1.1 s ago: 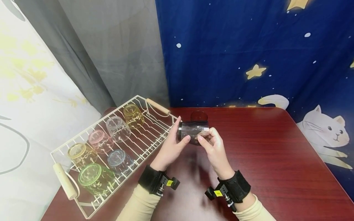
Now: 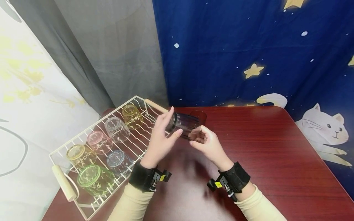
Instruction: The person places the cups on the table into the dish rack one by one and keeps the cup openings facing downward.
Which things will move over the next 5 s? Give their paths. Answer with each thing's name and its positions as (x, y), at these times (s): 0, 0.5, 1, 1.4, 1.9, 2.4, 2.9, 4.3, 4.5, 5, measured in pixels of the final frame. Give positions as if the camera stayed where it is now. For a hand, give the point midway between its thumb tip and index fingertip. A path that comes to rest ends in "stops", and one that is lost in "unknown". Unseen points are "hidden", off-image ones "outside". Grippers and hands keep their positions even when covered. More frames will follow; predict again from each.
dark gray glass cup: (183, 126) (172, 127) (159, 130) (150, 134) (142, 137) (139, 141) (140, 142) (133, 145) stops
brown glass cup: (199, 118) (199, 118) (199, 118) (199, 118) (199, 118) (197, 124) (197, 123) (196, 119) (191, 120) (186, 122)
left hand: (180, 118) (170, 118) (158, 120) (150, 125) (143, 128) (144, 134) (142, 135) (161, 125) (170, 122) (178, 118)
right hand: (194, 138) (196, 127) (195, 119) (193, 122) (194, 123) (195, 124) (195, 124) (200, 118) (200, 116) (202, 122)

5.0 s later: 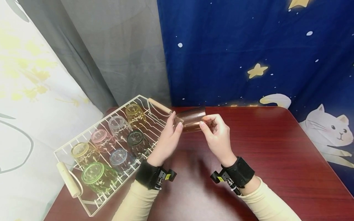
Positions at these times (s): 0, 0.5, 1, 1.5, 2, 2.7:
brown glass cup: (191, 120) (191, 124) (189, 124) (185, 120) (166, 114) (156, 120)
left hand: (181, 117) (183, 118) (180, 116) (179, 112) (165, 106) (161, 116)
right hand: (205, 121) (205, 127) (203, 130) (198, 132) (198, 139) (201, 145)

